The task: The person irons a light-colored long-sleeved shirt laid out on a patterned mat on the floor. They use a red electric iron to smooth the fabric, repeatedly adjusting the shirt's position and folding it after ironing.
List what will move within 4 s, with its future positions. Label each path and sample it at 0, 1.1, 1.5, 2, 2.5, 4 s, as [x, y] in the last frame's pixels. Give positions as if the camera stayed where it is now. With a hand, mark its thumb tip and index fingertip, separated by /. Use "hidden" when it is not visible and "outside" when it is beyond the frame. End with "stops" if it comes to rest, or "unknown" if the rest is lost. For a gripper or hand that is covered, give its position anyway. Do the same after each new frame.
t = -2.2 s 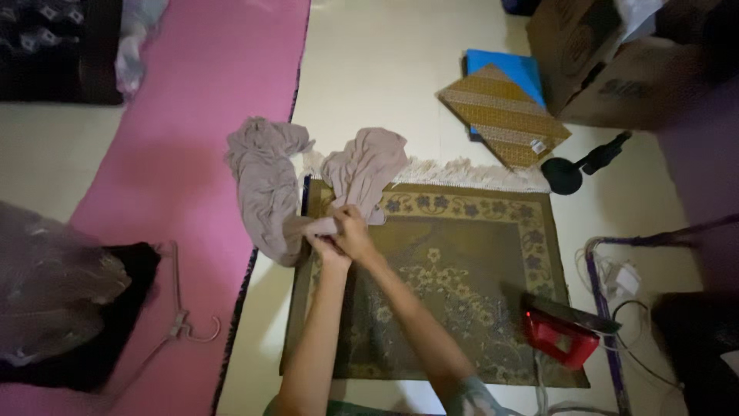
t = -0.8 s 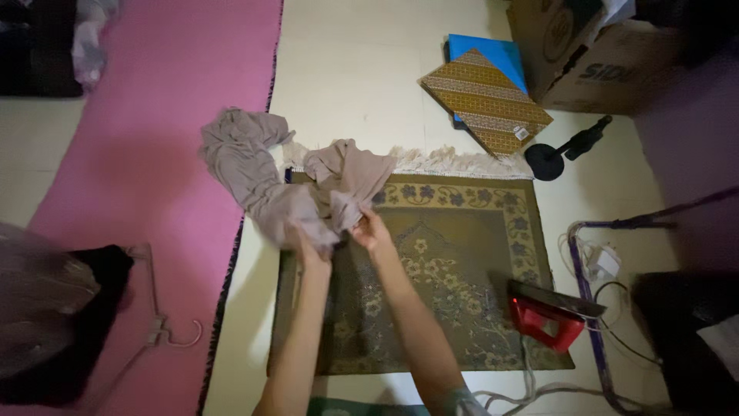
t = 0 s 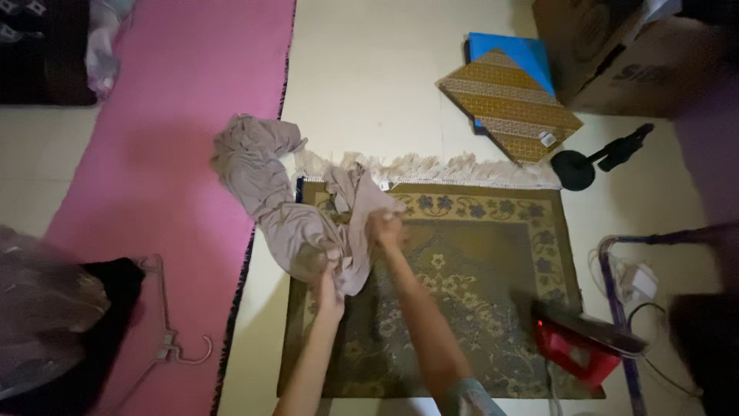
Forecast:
light mauve-grey garment: [309, 220] [327, 225] [371, 161] [425, 108] [377, 201] [393, 229]
left hand: [334, 261]/[335, 257] [353, 228]/[351, 227] [350, 94]/[343, 85] [322, 118]/[314, 108] [321, 267]/[328, 274] [352, 338]/[350, 338]
right hand: [376, 210]/[379, 215] [432, 212]/[425, 208] [505, 70]/[492, 57] [586, 141]/[569, 128] [489, 307]/[479, 306] [504, 358]/[505, 363]

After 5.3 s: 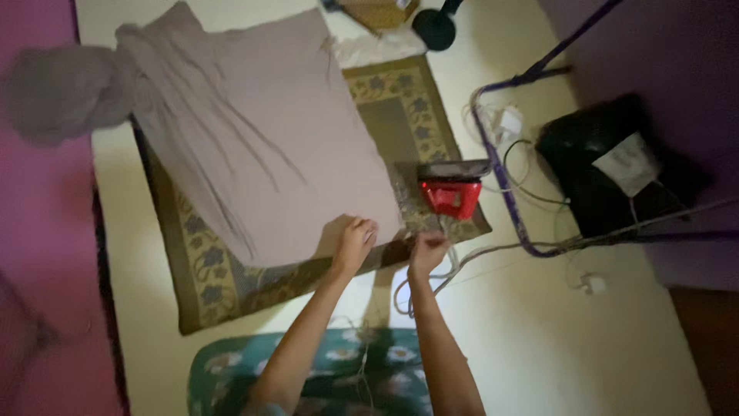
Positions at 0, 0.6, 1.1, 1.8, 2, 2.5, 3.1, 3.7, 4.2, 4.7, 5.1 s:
light mauve-grey garment: [260, 139] [255, 148] [251, 137] [240, 148] [241, 146] [233, 147] [231, 149] [228, 151] [211, 152] [221, 154] [225, 158]
red electric iron: [451, 188] [447, 177] [372, 220] [324, 234] [319, 234] [286, 244] [292, 249] [268, 251] [291, 245] [363, 217] [374, 199]
left hand: [374, 235]/[375, 229] [362, 227]/[362, 221] [298, 234]/[297, 231] [224, 243]/[223, 240] [220, 236]/[221, 239] [194, 278]/[186, 279] [152, 241]/[165, 239] [163, 278]/[138, 279] [216, 251]/[211, 246] [313, 251]/[314, 244] [323, 255]/[323, 244]
right hand: [427, 223]/[435, 225] [457, 175]/[460, 182] [368, 216]/[383, 207] [327, 246]/[327, 221] [323, 246]/[323, 222] [290, 262]/[301, 242] [294, 265]/[297, 243] [271, 269]/[283, 247] [291, 261]/[300, 243] [354, 214]/[368, 202] [368, 182]/[391, 181]

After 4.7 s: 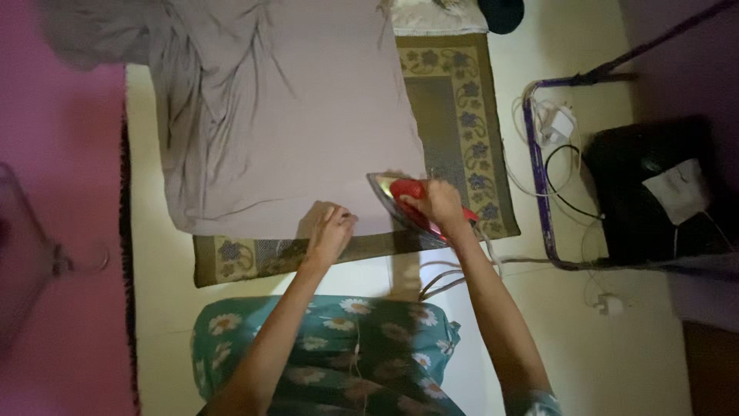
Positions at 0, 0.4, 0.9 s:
red electric iron: [418, 207] [431, 192] [426, 197]
left hand: [351, 227]/[353, 220] [360, 233]/[362, 222] [362, 229]/[358, 199]
right hand: [403, 199]/[417, 191] [423, 170]/[445, 174] [416, 172]/[436, 174]

